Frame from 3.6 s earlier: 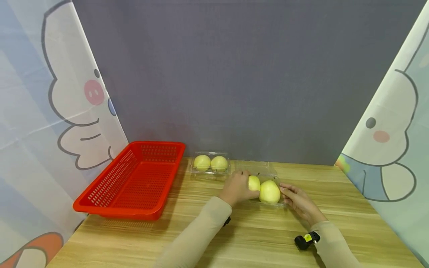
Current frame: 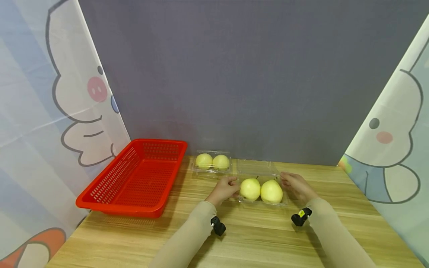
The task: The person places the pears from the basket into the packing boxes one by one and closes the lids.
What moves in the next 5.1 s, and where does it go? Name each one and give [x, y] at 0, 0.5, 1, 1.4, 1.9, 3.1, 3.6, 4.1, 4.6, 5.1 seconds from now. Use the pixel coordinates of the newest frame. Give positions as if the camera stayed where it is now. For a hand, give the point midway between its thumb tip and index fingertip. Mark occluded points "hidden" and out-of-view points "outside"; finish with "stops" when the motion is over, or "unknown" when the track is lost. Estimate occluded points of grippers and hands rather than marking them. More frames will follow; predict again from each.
right hand: [285, 176] [282, 176] [280, 175] [279, 174] [280, 172] [281, 171] [282, 170] [283, 170] [286, 168] [286, 168]

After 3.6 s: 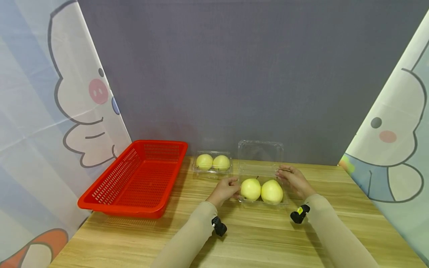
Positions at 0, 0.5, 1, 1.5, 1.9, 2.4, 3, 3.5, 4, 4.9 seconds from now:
right hand: [282, 170] [283, 170] [286, 168] [286, 168] [286, 170] [286, 172] [287, 175] [286, 179] stops

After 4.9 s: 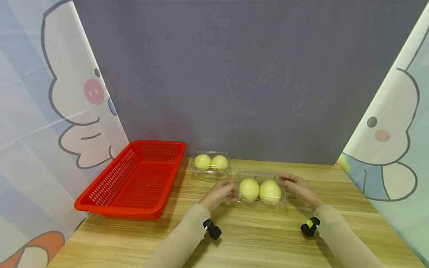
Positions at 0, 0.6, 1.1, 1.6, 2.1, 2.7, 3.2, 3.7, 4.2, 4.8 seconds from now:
left hand: [236, 187] [239, 195] stops
right hand: [283, 181] [283, 181] [284, 181] [287, 187] [289, 199] [287, 208] stops

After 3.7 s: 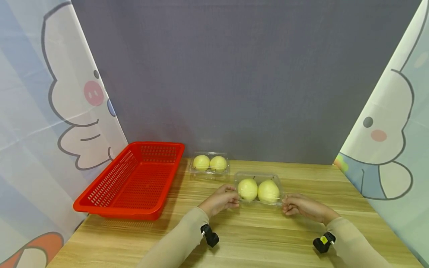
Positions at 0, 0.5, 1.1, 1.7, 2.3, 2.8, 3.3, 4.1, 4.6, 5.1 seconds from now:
left hand: [239, 197] [239, 197] [239, 197] [238, 198] [243, 188] [249, 190] stops
right hand: [286, 208] [286, 207] [285, 208] [285, 208] [285, 209] [285, 209] [286, 208] [281, 192] [275, 195] [276, 197]

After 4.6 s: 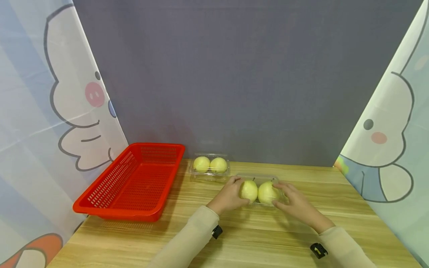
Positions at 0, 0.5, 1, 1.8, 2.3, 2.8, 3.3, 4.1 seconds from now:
yellow pear: [248, 191] [248, 191] [248, 190] [248, 184] [247, 180] [246, 176] [246, 173] [246, 168]
clear plastic clamshell box: [258, 191] [258, 191] [258, 190] [257, 184] [256, 181] [255, 176] [255, 173] [254, 169]
right hand: [275, 197] [276, 198] [275, 196] [274, 189] [273, 185] [272, 180] [271, 176] [269, 172]

